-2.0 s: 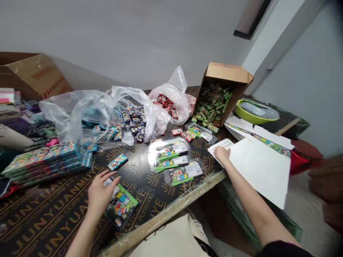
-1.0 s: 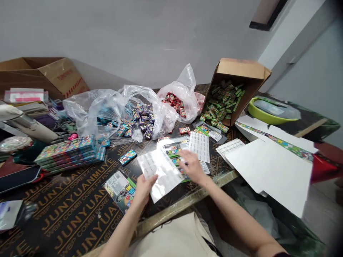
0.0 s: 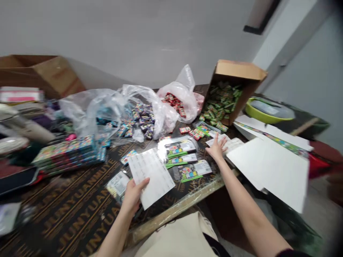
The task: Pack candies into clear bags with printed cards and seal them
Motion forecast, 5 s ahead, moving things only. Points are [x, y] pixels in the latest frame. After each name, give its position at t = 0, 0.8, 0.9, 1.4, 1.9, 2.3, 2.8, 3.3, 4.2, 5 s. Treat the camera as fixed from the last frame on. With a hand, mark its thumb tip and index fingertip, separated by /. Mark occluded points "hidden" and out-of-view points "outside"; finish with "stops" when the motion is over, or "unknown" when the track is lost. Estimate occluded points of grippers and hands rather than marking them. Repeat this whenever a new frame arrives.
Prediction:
white label sheet: [151, 176] [156, 167] [157, 165] [157, 165] [171, 177] [175, 184] [169, 185] [169, 184] [168, 183] [170, 187]
white label sheet: [219, 141] [214, 147] stops
clear candy bag with printed card: [120, 187] [120, 187] [120, 187] [120, 187] [120, 187] [120, 187] [120, 187] [120, 187] [120, 187] [125, 195]
left hand: [151, 179]/[148, 174] [156, 183]/[146, 167] [157, 184]/[154, 173] [155, 178]/[153, 172] [157, 175]/[156, 177] [159, 171]/[156, 174] [153, 171]/[151, 175] [154, 172]/[152, 174] [159, 169]/[159, 169] [131, 175]/[125, 167]
right hand: [206, 146]/[218, 134] [170, 177]/[166, 169] [171, 178]/[167, 170] [172, 173]/[170, 166] [176, 167]/[177, 167] [181, 161]/[181, 161] [189, 163]/[189, 149] [187, 150]/[178, 145] [162, 165]/[159, 165] [165, 166]/[167, 154]

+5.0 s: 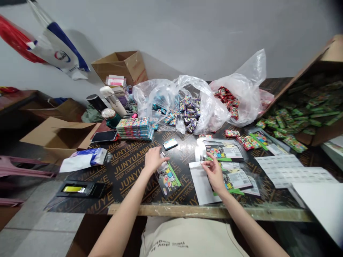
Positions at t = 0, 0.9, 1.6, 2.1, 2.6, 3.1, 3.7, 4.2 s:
clear candy bag with printed card: [167, 175] [178, 190] [167, 171] [174, 177] [171, 191] [172, 191] [171, 190] [156, 156]
left hand: [171, 160]/[167, 151] [176, 166]/[175, 166] [163, 154]/[162, 153] [167, 174]/[162, 160] [173, 170]/[176, 168] [170, 171]/[171, 169] [173, 170]/[171, 168] [156, 168]/[156, 160]
right hand: [204, 164]/[208, 153] [177, 162]/[175, 142] [187, 151]/[193, 138] [180, 165]/[184, 141] [182, 166]/[180, 156] [174, 159]/[177, 161] [168, 166]/[173, 168] [190, 155]/[191, 148]

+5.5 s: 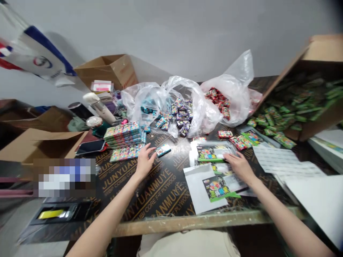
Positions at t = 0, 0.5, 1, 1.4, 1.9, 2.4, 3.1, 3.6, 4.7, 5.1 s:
white label sheet: [274, 158] [274, 158] [274, 158] [274, 158] [274, 158] [274, 158] [274, 158] [274, 158] [269, 163] [269, 168]
clear candy bag with printed card: [214, 152] [216, 155] [166, 200] [169, 207] [166, 214] [174, 183] [188, 202] [178, 206] [193, 194] [187, 193]
left hand: [156, 153]/[157, 149] [182, 172]/[182, 161] [164, 181]/[178, 178] [172, 205]/[183, 189] [168, 186]/[173, 185] [169, 185]/[169, 179] [170, 172]/[171, 169] [173, 177]/[172, 172] [176, 182]/[182, 176] [174, 178]/[180, 172]
right hand: [231, 161]/[224, 157] [229, 157]/[225, 154] [175, 187]/[178, 168] [178, 203]/[179, 187] [175, 184]/[170, 178] [178, 200]/[179, 191] [185, 166]/[182, 171] [184, 176]/[182, 173] [257, 162]/[256, 157] [259, 149]/[261, 143]

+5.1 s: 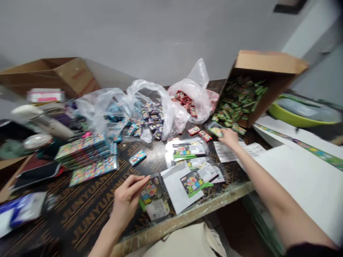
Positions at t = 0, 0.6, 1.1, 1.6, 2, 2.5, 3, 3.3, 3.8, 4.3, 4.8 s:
clear candy bag with printed card: [154, 198] [135, 220] [110, 206] [92, 233] [92, 233] [111, 215] [108, 208] [115, 215] [115, 219] [107, 223] [107, 223]
blue candy pack: [138, 158] [138, 158] [137, 160] [130, 181] [138, 207] [149, 188] [139, 188] hidden hidden hidden hidden
purple candy pack: hidden hidden hidden hidden hidden hidden hidden hidden [140, 157] [133, 185] [137, 199]
green candy pack: [217, 131] [229, 151] stops
left hand: [145, 187]/[151, 178] [141, 194]/[148, 190] [90, 204]/[87, 198] [117, 187]/[114, 179] [125, 204]/[125, 182] [124, 223]/[120, 190] [121, 215]/[110, 185] [130, 221]/[135, 188] [135, 220]/[138, 184] [129, 190]/[132, 183] [132, 199]/[136, 197]
right hand: [221, 140]/[222, 135] [152, 186]/[149, 187] [135, 168]/[140, 148] [125, 201]/[126, 174] [136, 222]/[122, 192] [148, 205]/[141, 182] [136, 198]/[130, 177] [134, 145]/[133, 130] [141, 165]/[135, 150] [137, 194]/[124, 174] [140, 213]/[123, 186]

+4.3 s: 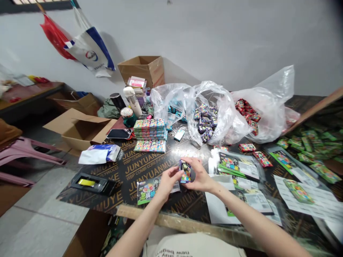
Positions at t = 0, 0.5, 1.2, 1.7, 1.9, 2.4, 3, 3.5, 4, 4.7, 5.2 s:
clear candy bag with printed card: [155, 189] [155, 189] [163, 190] [174, 184] [169, 185] [165, 191] [170, 189] [182, 183] [176, 185] [173, 193] [173, 194]
purple candy pack: [185, 172] [192, 187] [188, 188] hidden hidden hidden hidden hidden hidden hidden hidden
red candy pack: [262, 158] [262, 158] [262, 158] [262, 158] [264, 157] [198, 180] [192, 180] hidden hidden hidden hidden
green candy pack: [299, 192] [299, 192] [299, 192] [299, 192] [299, 192] [299, 192] [299, 192] [299, 192] [280, 175] [205, 191] [199, 186]
left hand: [184, 175]/[183, 170] [189, 184]/[189, 185] [170, 200]/[171, 172] [176, 191]/[174, 166] [172, 189]/[173, 169] [208, 175]/[208, 177] [173, 199]/[174, 169] [184, 190]/[182, 164] [189, 188]/[187, 167] [202, 184]/[209, 190] [192, 199]/[188, 178]
right hand: [187, 182]/[182, 159] [190, 199]/[185, 170] [192, 198]/[187, 175] [226, 165]/[230, 152] [269, 156]/[278, 151] [203, 198]/[206, 171] [198, 194]/[195, 173] [217, 182]/[220, 163] [281, 182]/[287, 166] [215, 216]/[215, 173] [205, 203]/[203, 176]

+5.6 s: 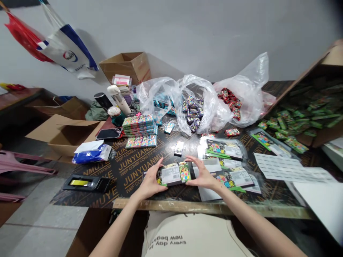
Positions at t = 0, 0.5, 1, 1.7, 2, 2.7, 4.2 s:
white label sheet: [278, 166] [278, 166] [278, 166] [281, 151] [277, 154] [273, 158] [273, 158]
clear candy bag with printed card: [166, 175] [174, 172] [186, 171] [186, 171] [186, 171] [185, 175] [194, 185]
stack of clear bags with printed cards: [224, 149] [224, 149] [227, 147] [237, 144] [238, 147] [231, 151] [231, 151]
left hand: [165, 186]/[163, 160] [171, 180]/[170, 160] [218, 157]/[220, 145] [239, 155]/[237, 139] [216, 154]/[214, 141] [179, 164]/[176, 156] [188, 164]/[192, 163]
right hand: [187, 182]/[187, 157] [228, 162]/[227, 147] [256, 162]/[251, 157] [256, 161]/[252, 154] [272, 167]/[264, 162] [193, 155]/[186, 154] [201, 164]/[196, 163]

